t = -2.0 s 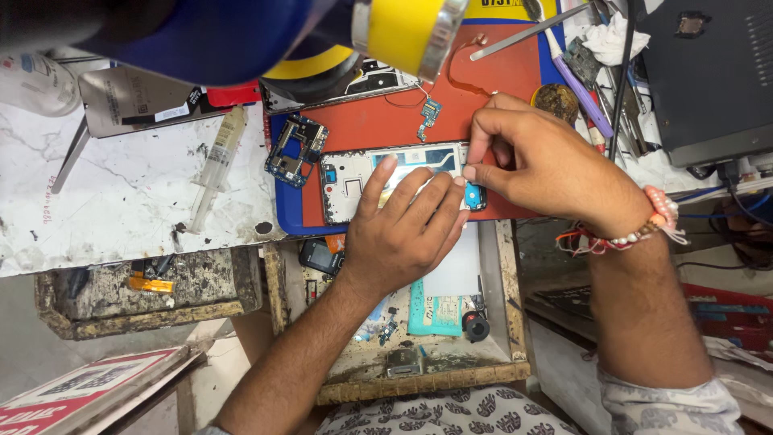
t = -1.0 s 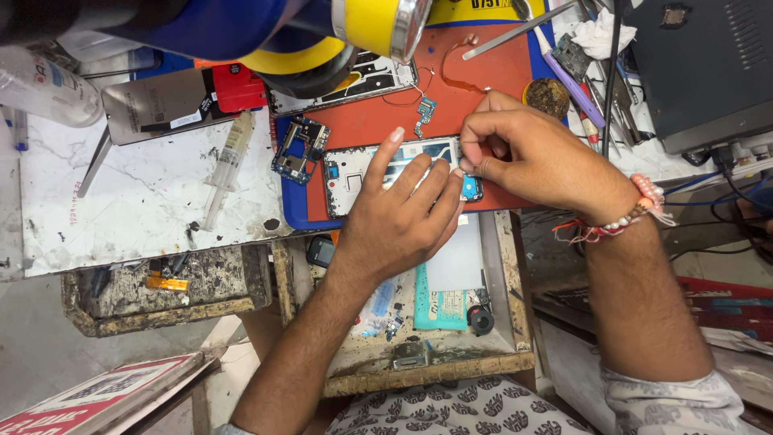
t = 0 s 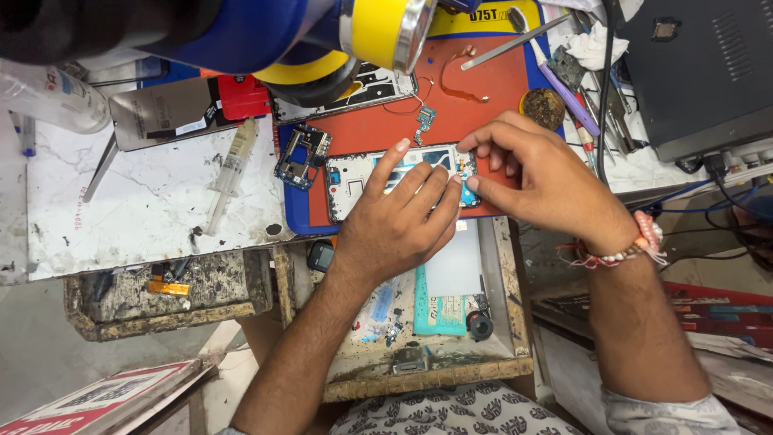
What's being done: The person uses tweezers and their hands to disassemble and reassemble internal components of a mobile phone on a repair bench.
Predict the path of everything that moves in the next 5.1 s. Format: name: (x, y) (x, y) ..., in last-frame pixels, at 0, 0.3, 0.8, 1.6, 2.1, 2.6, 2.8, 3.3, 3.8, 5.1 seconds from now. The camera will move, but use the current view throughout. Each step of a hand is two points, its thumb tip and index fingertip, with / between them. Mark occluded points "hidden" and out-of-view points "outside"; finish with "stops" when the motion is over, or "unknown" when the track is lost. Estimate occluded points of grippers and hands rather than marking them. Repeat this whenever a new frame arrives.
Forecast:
metal tweezers: (516, 42) (516, 42) (516, 42) (516, 42) (520, 44) (616, 138) (565, 188) (532, 200) (526, 208) (533, 209)
left hand: (454, 211)/(450, 183) (453, 213)/(451, 184) (458, 216)/(453, 167) (467, 218)/(461, 174) stops
right hand: (471, 185)/(465, 153) (471, 180)/(466, 156) (468, 187)/(472, 175) (472, 175)/(465, 162) (550, 50)/(539, 29) (548, 150)/(567, 115) (509, 172)/(525, 160) (489, 183)/(496, 167) (482, 189)/(488, 173) (491, 196)/(494, 179)

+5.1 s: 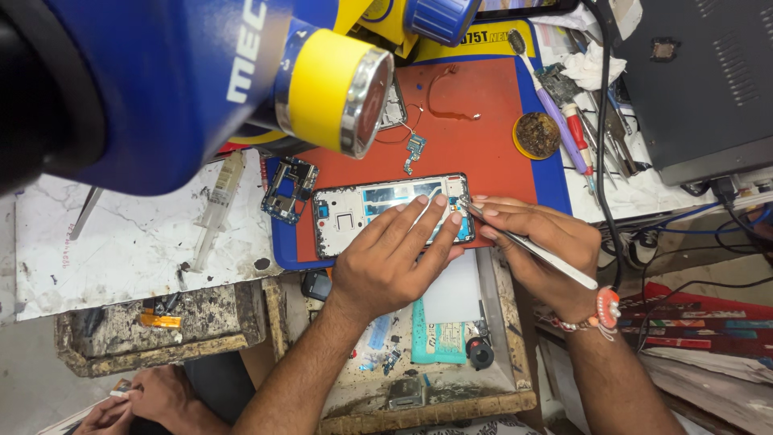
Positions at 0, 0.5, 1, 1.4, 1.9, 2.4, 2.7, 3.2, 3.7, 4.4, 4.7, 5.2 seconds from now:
metal tweezers: (529, 247) (521, 248) (520, 251) (537, 237) (541, 240) (572, 251) (571, 268) (523, 89) (515, 85) stops
orange flex cable: (430, 103) (430, 103) (430, 103) (430, 103) (430, 103) (430, 103) (430, 103) (430, 103) (429, 110) (460, 118) (466, 122) (481, 119)
right hand: (485, 229)/(487, 213) (478, 228)/(483, 214) (478, 228)/(479, 214) (499, 201)/(506, 194) (500, 206)/(506, 202) (520, 201)/(530, 194) (530, 222)/(540, 209) (540, 103)/(540, 65) (469, 121)/(474, 105) (487, 145)/(491, 148) (491, 146)/(495, 141) (503, 145)/(504, 142)

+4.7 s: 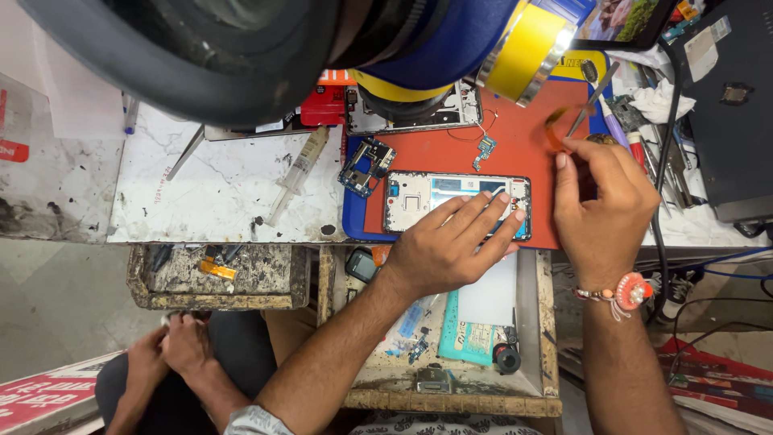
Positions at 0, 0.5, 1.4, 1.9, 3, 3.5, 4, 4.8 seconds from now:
orange flex cable: (551, 126) (565, 126) (525, 125) (519, 125) stops
tiny round phone component: hidden hidden (482, 223) (484, 216) (546, 181) (555, 199) (548, 209) (537, 222)
left hand: (515, 247)/(515, 210) (511, 246)/(515, 213) (482, 255)/(463, 155) (480, 255)/(459, 154) (499, 228)/(508, 210) (524, 270)/(532, 224) (548, 376)/(561, 333) (502, 267)/(530, 239)
right hand: (563, 154)/(568, 150) (573, 155)/(576, 152) (562, 163)/(550, 149) (504, 223)/(494, 206) (556, 189)/(558, 175) (567, 208)/(564, 190) (591, 339)/(593, 329) (549, 233)/(548, 223)

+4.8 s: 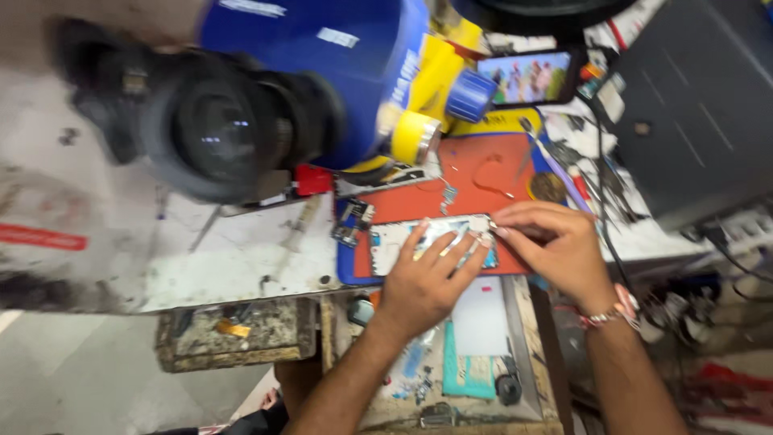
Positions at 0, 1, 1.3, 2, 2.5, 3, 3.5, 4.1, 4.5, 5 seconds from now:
tiny round phone component: (493, 226) (465, 209) (464, 209) (460, 207) hidden hidden hidden hidden hidden (463, 212)
left hand: (467, 272)/(485, 242) (458, 252)/(461, 241) (456, 251)/(459, 242) (455, 250)/(457, 241) (459, 251)/(456, 242) (456, 250)/(457, 242) stops
right hand: (504, 234)/(501, 225) (480, 212)/(471, 202) (475, 212)/(468, 202) (474, 210)/(466, 202) (474, 216)/(462, 209) (479, 216)/(464, 207) (468, 213)/(462, 198) (491, 223)/(473, 201) (484, 229)/(462, 196) (497, 227)/(495, 193)

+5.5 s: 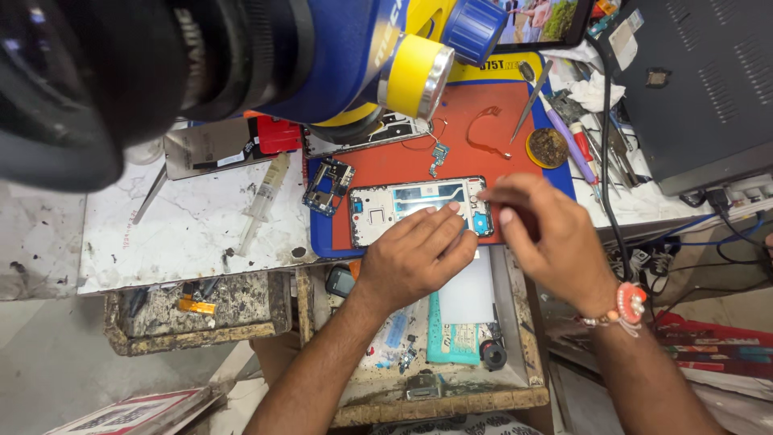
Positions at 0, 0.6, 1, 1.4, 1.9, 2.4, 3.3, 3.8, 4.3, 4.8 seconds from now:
orange flex cable: (467, 133) (467, 133) (467, 133) (467, 133) (470, 130) (471, 223) (460, 214) (451, 219) (465, 223) (463, 215)
small blue circuit board with white wire: (440, 153) (441, 150) (512, 135) (500, 145) (466, 160) stops
left hand: (463, 240)/(464, 235) (463, 238)/(464, 233) (468, 238)/(464, 234) (467, 240)/(466, 236) (463, 239)/(466, 233) (475, 252)/(458, 228) (462, 228)/(455, 204) (445, 224)/(456, 202) stops
right hand: (504, 210)/(499, 179) (436, 175)/(453, 151) (510, 144)/(515, 125) (506, 157)/(515, 131) (507, 157)/(509, 134) (507, 220)/(496, 212) (486, 220)/(490, 205) stops

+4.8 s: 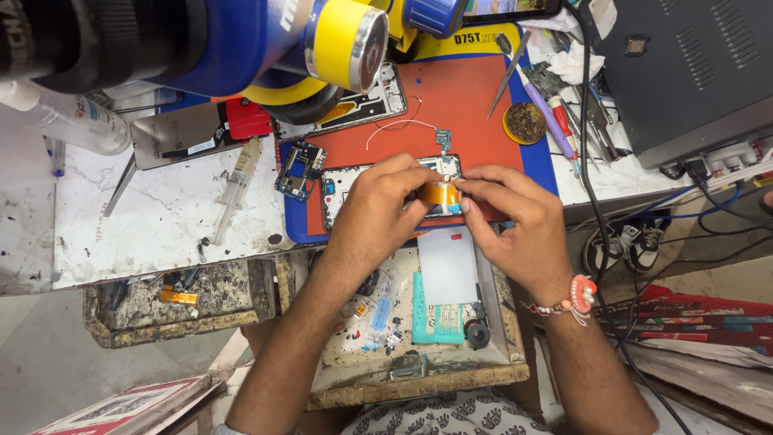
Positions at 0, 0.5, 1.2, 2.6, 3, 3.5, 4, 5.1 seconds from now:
orange flex cable: (440, 195) (440, 195) (438, 194) (433, 193) (425, 185) (415, 188) (428, 192) (452, 183)
left hand: (419, 201)/(437, 178) (424, 202)/(436, 180) (425, 206)/(437, 182) (421, 203)/(433, 182) (438, 197)/(425, 187) (442, 194)/(422, 200) (433, 199)/(426, 190) (437, 201)/(433, 184)
right hand: (466, 202)/(462, 181) (462, 214)/(458, 192) (462, 181)/(468, 169) (450, 232)/(458, 185) (473, 194)/(465, 170) (467, 151)/(468, 129) (458, 200)/(456, 184) (459, 221)/(463, 199)

